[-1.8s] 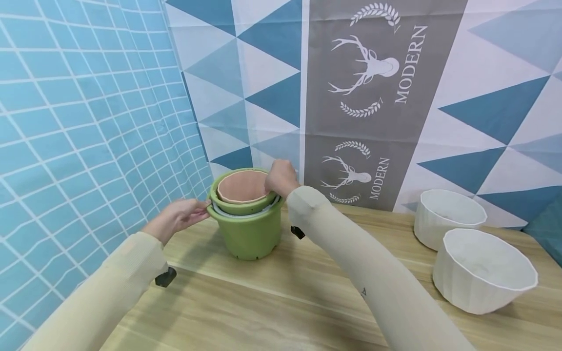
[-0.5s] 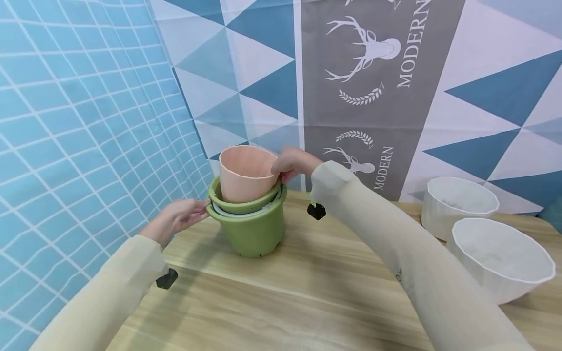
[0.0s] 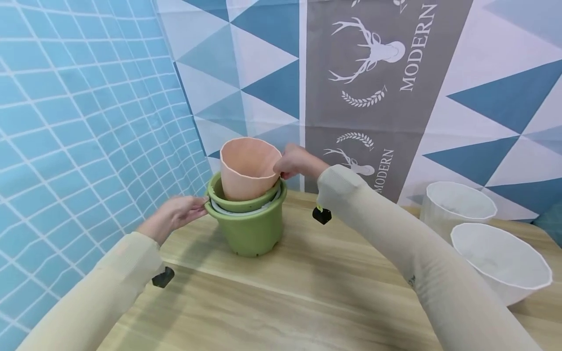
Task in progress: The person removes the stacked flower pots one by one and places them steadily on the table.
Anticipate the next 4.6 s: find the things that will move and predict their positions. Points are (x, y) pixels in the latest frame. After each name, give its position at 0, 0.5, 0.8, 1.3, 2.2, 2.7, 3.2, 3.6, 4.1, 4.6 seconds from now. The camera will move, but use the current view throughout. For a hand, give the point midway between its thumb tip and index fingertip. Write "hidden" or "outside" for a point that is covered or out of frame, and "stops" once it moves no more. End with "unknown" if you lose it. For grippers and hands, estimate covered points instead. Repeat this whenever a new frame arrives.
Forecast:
pink plastic flower pot: (249, 170) (252, 166) (253, 164) (255, 163) (261, 160) (269, 161) (280, 164) (287, 164) (297, 166) (303, 169)
right hand: (275, 172) (274, 171) (275, 171) (277, 172) (281, 180) (282, 185) (285, 187) (292, 190) (304, 191) (313, 193)

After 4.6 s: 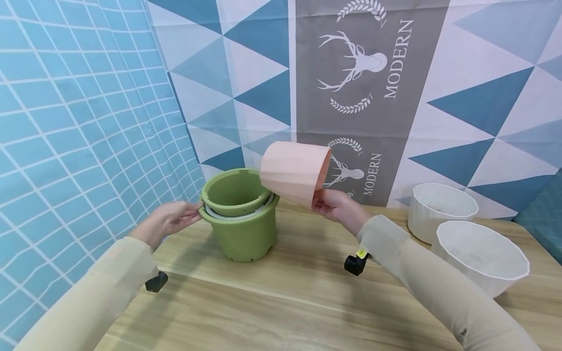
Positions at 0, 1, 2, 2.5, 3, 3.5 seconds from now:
pink plastic flower pot: (295, 173) (307, 180) (321, 178) (333, 183) (349, 188) (359, 196)
right hand: (305, 195) (324, 198) (339, 192) (353, 186) (370, 185) (379, 191)

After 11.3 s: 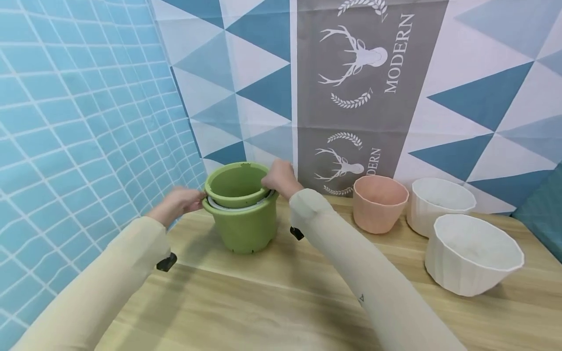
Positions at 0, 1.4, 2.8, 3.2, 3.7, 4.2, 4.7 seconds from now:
smaller green plastic flower pot: (239, 186) (239, 186) (238, 184) (238, 183) (239, 179) (240, 179) (241, 173)
right hand: (265, 180) (269, 177) (267, 175) (266, 176) (268, 169) (270, 166) (273, 160)

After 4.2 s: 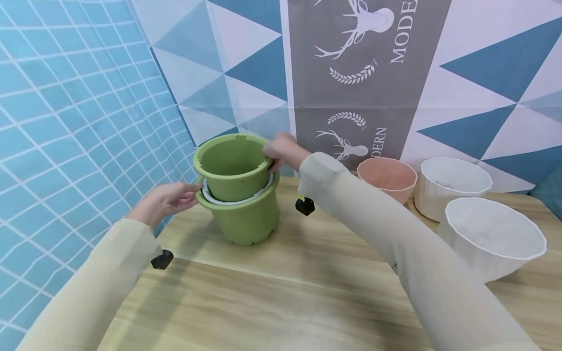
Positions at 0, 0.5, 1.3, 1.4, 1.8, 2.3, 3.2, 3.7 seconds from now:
smaller green plastic flower pot: (234, 169) (235, 163) (240, 158) (241, 158) (247, 156) (252, 154) (260, 153) (264, 155)
right hand: (265, 154) (268, 147) (271, 148) (271, 149) (277, 152) (282, 158) (288, 173) (291, 177)

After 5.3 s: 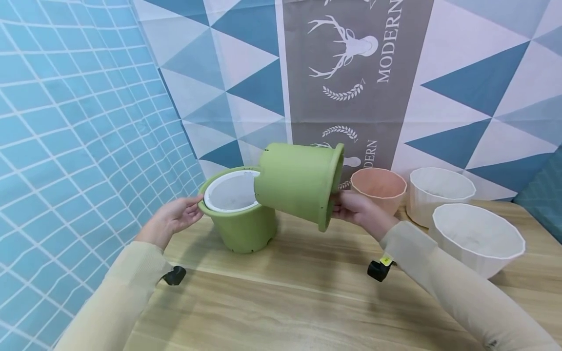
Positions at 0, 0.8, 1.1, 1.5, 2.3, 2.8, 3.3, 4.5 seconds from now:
smaller green plastic flower pot: (299, 182) (305, 196) (314, 203) (329, 212) (346, 244) (360, 245) (374, 236) (388, 238)
right hand: (320, 201) (334, 209) (344, 214) (357, 222) (373, 237) (386, 232) (403, 227) (426, 220)

